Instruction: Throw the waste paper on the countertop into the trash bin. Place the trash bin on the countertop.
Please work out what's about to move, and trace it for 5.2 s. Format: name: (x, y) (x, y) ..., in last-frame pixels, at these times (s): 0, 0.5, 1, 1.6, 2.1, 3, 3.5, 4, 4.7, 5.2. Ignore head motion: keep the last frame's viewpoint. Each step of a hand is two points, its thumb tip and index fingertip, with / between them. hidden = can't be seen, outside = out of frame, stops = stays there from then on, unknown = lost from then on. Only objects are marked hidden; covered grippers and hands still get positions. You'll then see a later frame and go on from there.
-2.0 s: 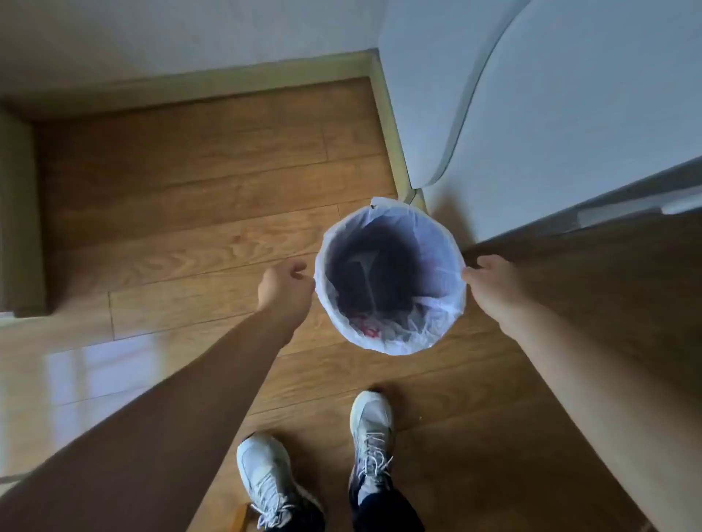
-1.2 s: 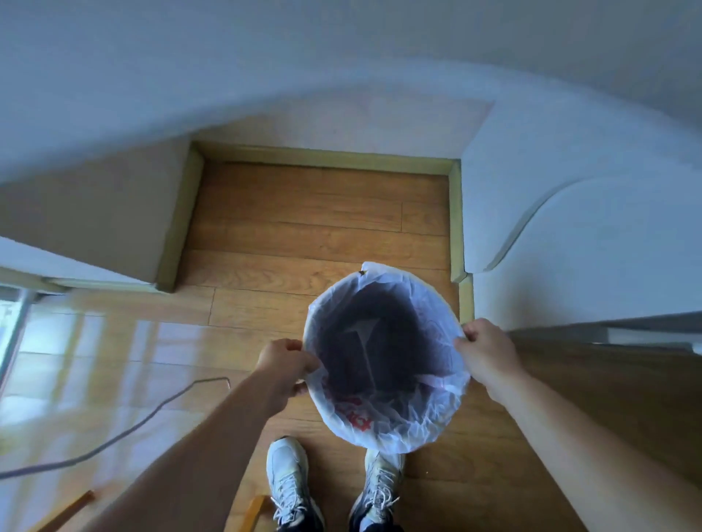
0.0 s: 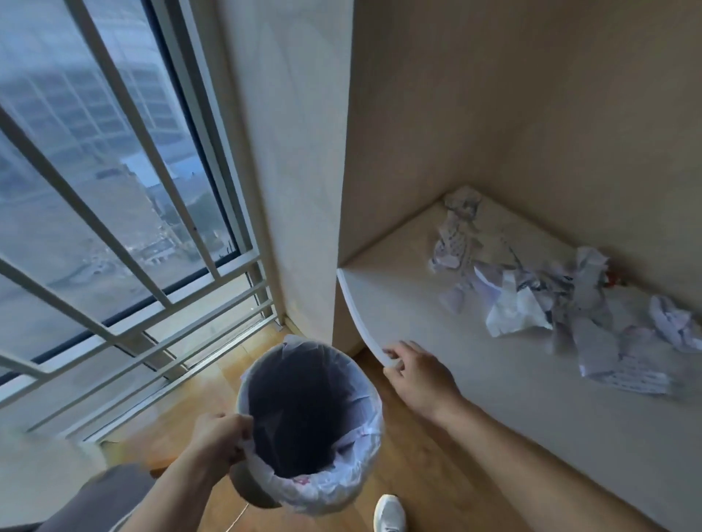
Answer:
dark trash bin with white liner: (307, 426) (323, 384) (333, 387) (337, 391) (345, 389) (344, 390) (354, 396) (338, 392) (258, 341) (405, 247)
small bunch of torn paper scraps: (451, 252) (443, 260) (403, 292) (340, 389) (350, 388) hidden hidden hidden hidden hidden
bunch of crumpled white paper: (516, 305) (516, 305) (516, 305) (516, 305) (516, 305) (364, 349) (358, 388) (338, 390) (249, 350) (421, 243)
left hand: (251, 437)/(249, 434) (288, 387)/(282, 387) (301, 387)/(292, 386) (303, 386)/(299, 385) (314, 378)/(310, 382) (313, 382)/(310, 384) (322, 384)/(319, 384) (296, 388)/(293, 385) (146, 346)/(127, 328) (320, 233)/(310, 219)
right hand: (389, 369)/(384, 350) (430, 253)/(440, 221) (378, 314)/(369, 292) (372, 328)/(373, 295) (400, 328)/(396, 292) (372, 369)/(356, 338) (438, 341)/(441, 311) (425, 338)/(428, 313) (344, 284)/(346, 299) (514, 171)/(514, 182)

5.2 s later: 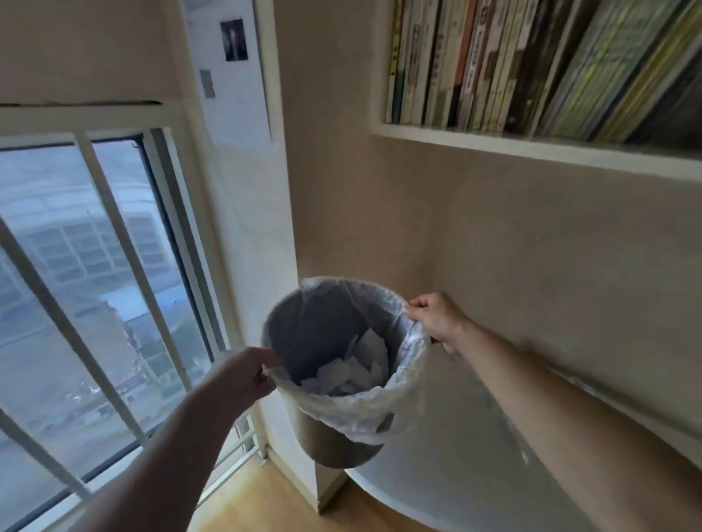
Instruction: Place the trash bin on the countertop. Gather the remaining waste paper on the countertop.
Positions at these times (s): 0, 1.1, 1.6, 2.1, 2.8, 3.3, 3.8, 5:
dark trash bin with white liner: (343, 371) (364, 358) stops
bunch of crumpled white paper: (351, 367) (382, 360) stops
large pile of white and printed waste paper: (530, 405) (530, 405) (530, 405) (530, 405) (507, 404) (501, 415) (503, 429) (508, 448)
crumpled ball of printed paper: (408, 317) (408, 317) (408, 317) (408, 317) (408, 317) (452, 334) (462, 370) (476, 376)
left hand: (281, 370)/(274, 362) (334, 335)/(325, 337) (510, 386)/(499, 377) (477, 355)/(458, 343) (460, 339)/(446, 329) (469, 347)/(463, 345) (495, 371)/(483, 361) (515, 455)/(488, 384)
right hand: (404, 311)/(405, 319) (452, 317)/(454, 322) (580, 414)/(588, 415) (556, 396)/(575, 378) (495, 383)/(499, 351) (497, 402)/(492, 377) (499, 402)/(491, 373) (582, 457)/(608, 428)

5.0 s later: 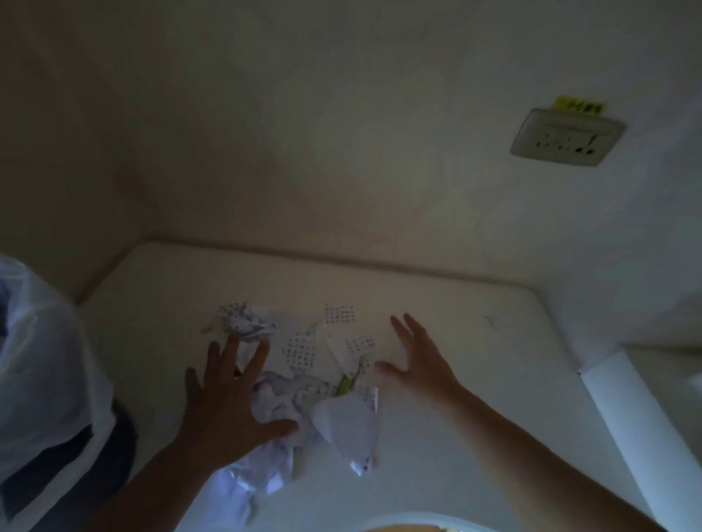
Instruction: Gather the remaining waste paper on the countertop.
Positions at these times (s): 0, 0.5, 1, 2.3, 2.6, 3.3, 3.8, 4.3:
large pile of white and printed waste paper: (294, 406) (290, 384) (289, 402) (242, 421) (261, 400) (250, 415) (222, 411) (213, 420)
crumpled ball of printed paper: (246, 319) (246, 319) (246, 319) (190, 344) (199, 327) stops
left hand: (296, 423)/(247, 334) (392, 392)/(380, 320) (319, 457)/(300, 388) (289, 437)/(223, 374) (286, 446)/(215, 374) (267, 462)/(203, 383) (246, 466)/(190, 389) (223, 412)/(181, 337)
right hand: (375, 362)/(394, 314) (466, 328)/(489, 308) (343, 420)/(356, 350) (177, 362)/(176, 343) (276, 312)/(286, 287) (324, 393)/(340, 370) (243, 394)/(258, 371) (266, 354)/(271, 338)

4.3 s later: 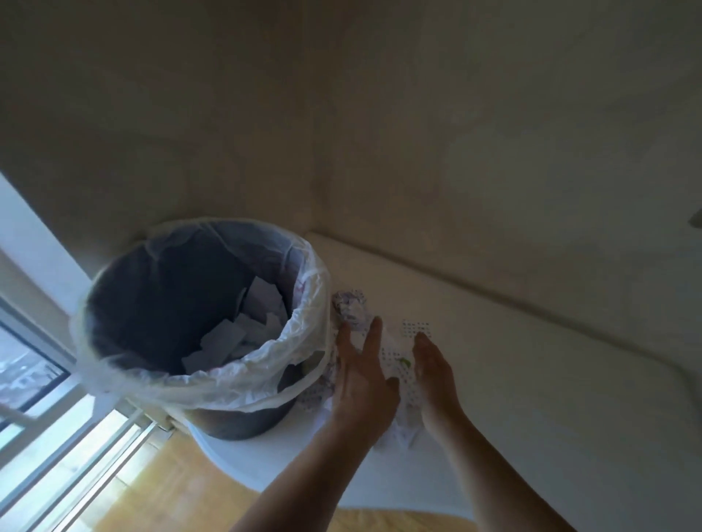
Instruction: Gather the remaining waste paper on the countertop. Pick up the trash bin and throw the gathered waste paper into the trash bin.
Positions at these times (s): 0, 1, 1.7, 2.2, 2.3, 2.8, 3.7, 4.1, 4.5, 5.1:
dark trash bin with white liner: (208, 329) (192, 372) outside outside outside outside outside outside outside outside
bunch of crumpled white paper: (239, 332) (188, 376) outside outside outside outside hidden hidden hidden hidden
large pile of white and printed waste paper: (378, 378) (351, 411) (351, 411) (349, 397) (348, 395) (328, 407) (236, 467) (231, 482) outside outside
left hand: (390, 375)/(372, 313) (8, 431)/(6, 420) outside outside outside outside outside outside outside outside
right hand: (415, 344)/(414, 334) (259, 342)/(264, 326) outside (357, 392)/(395, 362) (361, 378)/(394, 359) (318, 417)/(344, 385) (229, 450)/(282, 396) (198, 451)/(232, 405) outside/(162, 485) (218, 500)/(222, 463)

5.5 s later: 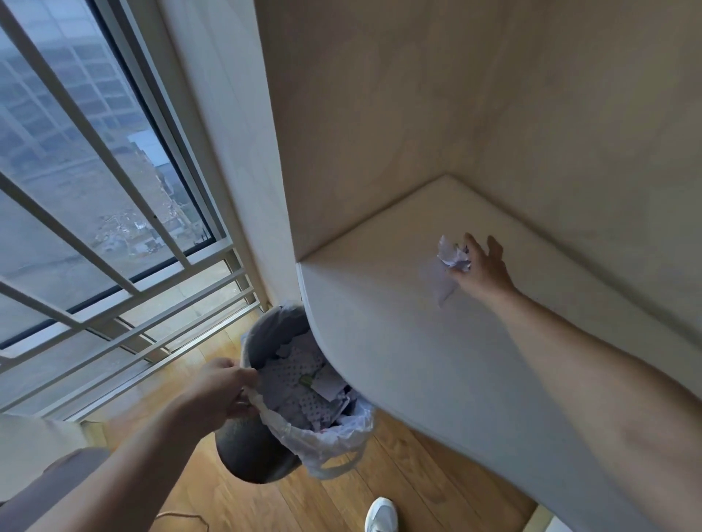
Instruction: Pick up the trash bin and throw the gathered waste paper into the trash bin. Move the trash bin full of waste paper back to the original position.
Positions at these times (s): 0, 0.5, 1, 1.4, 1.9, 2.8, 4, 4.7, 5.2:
dark trash bin with white liner: (291, 397) (297, 395) (286, 403) (305, 402) (301, 402) (253, 412) outside outside outside
large pile of white and printed waste paper: (304, 384) (309, 382) (296, 395) (326, 394) (319, 392) (249, 413) outside outside outside
crumpled ball of printed paper: (455, 255) (425, 274) (283, 362) (282, 379) (277, 379) hidden hidden hidden hidden
small flat printed paper scrap: (541, 310) (541, 310) (541, 310) (541, 310) (436, 302) (280, 401) outside outside outside
left hand: (261, 386)/(258, 386) (262, 388)/(260, 384) (265, 393)/(262, 390) (268, 392)/(264, 392) (261, 395)/(259, 393) (201, 417)/(201, 412) outside outside outside
right hand: (450, 270)/(466, 239) (421, 301)/(420, 268) (293, 399)/(283, 351) (466, 313)/(485, 282) (413, 325)/(421, 300) (308, 409)/(305, 384) outside outside outside

